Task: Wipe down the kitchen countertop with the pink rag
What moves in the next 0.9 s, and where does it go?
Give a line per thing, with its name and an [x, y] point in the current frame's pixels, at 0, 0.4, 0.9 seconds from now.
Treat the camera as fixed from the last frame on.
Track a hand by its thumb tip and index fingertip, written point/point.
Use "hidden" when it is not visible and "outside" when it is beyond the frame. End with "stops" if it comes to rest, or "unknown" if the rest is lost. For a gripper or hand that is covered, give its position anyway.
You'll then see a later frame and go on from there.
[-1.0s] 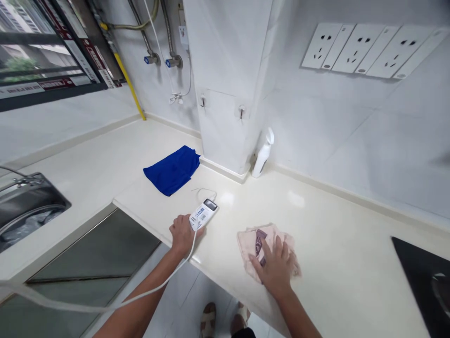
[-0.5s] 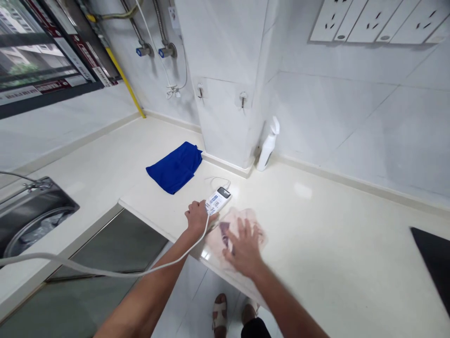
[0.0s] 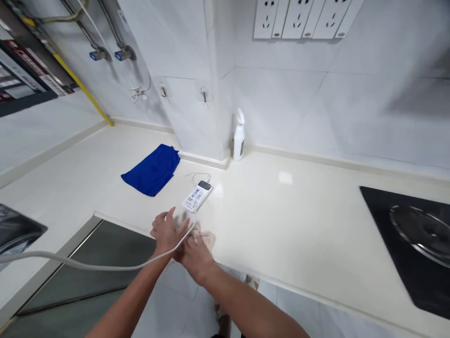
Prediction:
pink rag: [200, 242] [265, 268] [423, 330]
left hand: [183, 218]/[172, 209] [194, 244]/[193, 234] [218, 234]/[219, 227]
right hand: [178, 255]/[168, 251] [262, 281]/[257, 272] outside/[426, 321]

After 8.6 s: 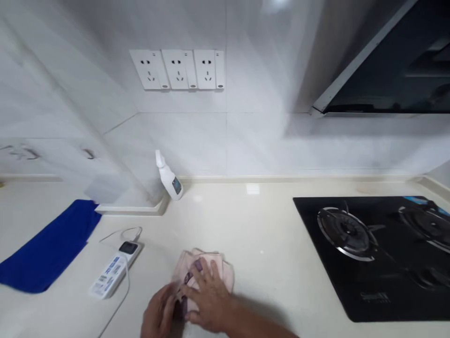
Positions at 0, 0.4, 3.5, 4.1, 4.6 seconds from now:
pink rag: [202, 277] [257, 231] [289, 202] [205, 216] [248, 201]
left hand: [171, 299]/[173, 287] [171, 282]/[172, 273] unknown
right hand: [183, 321]/[181, 287] [252, 239]/[253, 227] [283, 194]/[286, 192] [188, 223]/[190, 207] [241, 201]/[242, 196]

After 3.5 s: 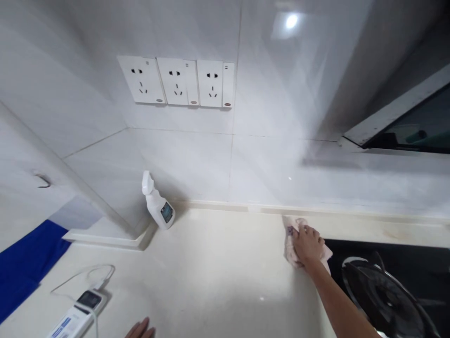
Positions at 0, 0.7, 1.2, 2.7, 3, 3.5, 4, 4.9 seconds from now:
pink rag: [304, 242] [198, 255] [253, 237] [246, 334] outside [280, 254] [200, 227] outside
right hand: [296, 232]/[300, 227] [176, 263]/[181, 241] [245, 237]/[246, 230] outside/[235, 330] outside [271, 253]/[276, 241] [186, 233]/[189, 220] outside

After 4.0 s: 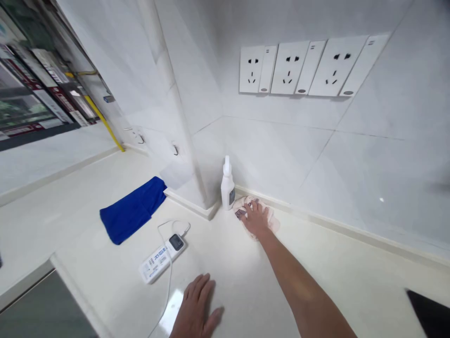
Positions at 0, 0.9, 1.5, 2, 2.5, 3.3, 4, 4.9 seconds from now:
pink rag: [255, 214] outside [218, 303] outside outside [177, 324] outside [266, 257]
left hand: [217, 308]/[214, 283] outside/[217, 328] [247, 324]/[244, 284] outside/[161, 333] outside [181, 327]/[191, 300] outside [282, 270]/[275, 245]
right hand: [242, 215]/[245, 205] outside/[191, 334] unknown

